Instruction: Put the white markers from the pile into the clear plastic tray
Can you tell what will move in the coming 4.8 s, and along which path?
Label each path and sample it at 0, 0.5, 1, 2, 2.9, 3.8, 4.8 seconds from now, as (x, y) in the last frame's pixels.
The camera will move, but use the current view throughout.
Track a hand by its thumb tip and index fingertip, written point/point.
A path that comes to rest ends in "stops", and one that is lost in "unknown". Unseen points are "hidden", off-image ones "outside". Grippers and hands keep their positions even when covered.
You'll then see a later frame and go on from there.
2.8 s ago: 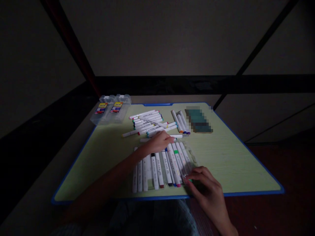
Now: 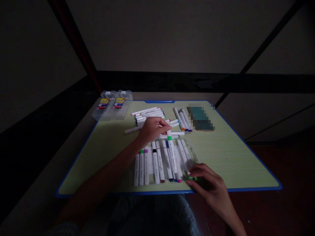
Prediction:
white marker with green band: (172, 153) (152, 158) (147, 162) (140, 163) (143, 165) (146, 164) (150, 163)
left hand: (171, 128)/(168, 129) (154, 136)/(153, 136) (151, 139)/(151, 140) (143, 141)/(143, 143) (144, 144)/(144, 146) (147, 144)/(146, 146) (149, 144)/(151, 145)
right hand: (189, 180)/(190, 180) (173, 202)/(165, 202) (158, 204)/(151, 207) (155, 197)/(147, 189) (155, 192)/(148, 188) (149, 187)/(145, 179) (153, 186)/(147, 177)

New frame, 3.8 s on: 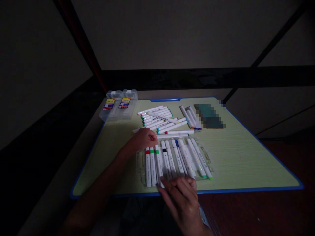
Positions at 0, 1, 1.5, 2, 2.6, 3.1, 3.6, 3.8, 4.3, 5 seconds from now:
left hand: (156, 143)/(156, 145) (159, 143)/(160, 144) (159, 143)/(160, 144) (159, 143)/(160, 144) (158, 140)/(153, 146) (157, 141)/(153, 147) (156, 141)/(156, 144) (156, 142)/(156, 144) (157, 144)/(156, 142) (159, 139)/(160, 139)

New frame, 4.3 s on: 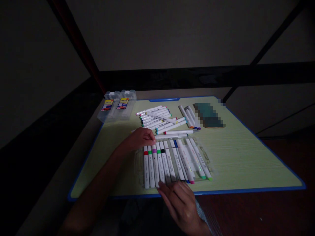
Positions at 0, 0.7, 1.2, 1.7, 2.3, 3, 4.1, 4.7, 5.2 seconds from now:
white marker with purple band: (156, 165) (158, 162) (167, 161) (169, 160) (171, 160) stops
left hand: (155, 145)/(155, 143) (157, 140)/(158, 140) (164, 140)/(165, 141) (165, 140)/(166, 140) (165, 140)/(166, 140) (163, 142)/(162, 147) (163, 142)/(162, 145) (163, 143)/(164, 142) (158, 137)/(158, 138)
right hand: (163, 191)/(158, 184) (165, 193)/(159, 186) (167, 193)/(161, 188) (166, 192)/(161, 187) (166, 192)/(161, 186) (166, 192)/(161, 187) (167, 194)/(164, 197) stops

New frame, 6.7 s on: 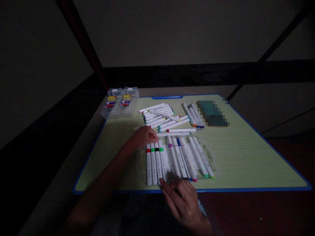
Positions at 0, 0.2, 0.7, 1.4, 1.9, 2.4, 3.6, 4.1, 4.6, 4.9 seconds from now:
left hand: (156, 142)/(157, 143) (156, 142)/(157, 143) (156, 142)/(157, 143) (156, 143)/(156, 143) (156, 144)/(155, 142) (156, 144)/(155, 142) (158, 137)/(158, 139) (163, 137)/(168, 133) (166, 138)/(170, 138) (165, 137)/(168, 139)
right hand: (167, 190)/(161, 181) (166, 190)/(160, 181) (170, 190)/(164, 181) (170, 189)/(164, 179) (164, 190)/(159, 178) (163, 191)/(158, 180) (178, 193)/(172, 185) (185, 191)/(180, 179) (181, 183)/(179, 173) (181, 183)/(179, 173)

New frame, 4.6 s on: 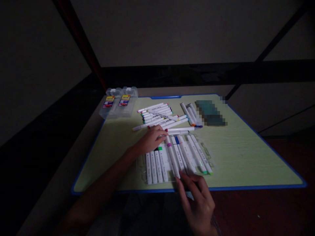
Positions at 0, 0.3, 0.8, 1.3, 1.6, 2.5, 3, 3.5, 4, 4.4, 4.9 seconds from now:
left hand: (165, 138)/(169, 137) (165, 137)/(168, 138) (164, 137)/(165, 140) (164, 137)/(165, 140) (163, 138)/(165, 139) (164, 140)/(164, 140) stops
right hand: (181, 182)/(178, 172) (181, 182)/(178, 172) (179, 183)/(175, 173) (176, 183)/(172, 174) (175, 183)/(171, 175) (174, 186)/(170, 175) stops

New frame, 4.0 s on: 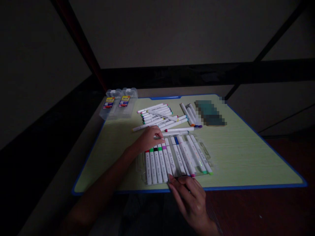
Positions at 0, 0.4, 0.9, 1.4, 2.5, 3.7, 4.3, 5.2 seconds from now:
white marker with pink end: (187, 157) (187, 157) (187, 157) (187, 157) (183, 156) (174, 157) (169, 150) (169, 157)
left hand: (164, 141)/(163, 142) (164, 142)/(163, 142) (164, 142)/(162, 142) (164, 142)/(162, 142) (165, 141)/(168, 138) (169, 136)/(168, 134) (165, 129)/(162, 130) (170, 135)/(168, 135)

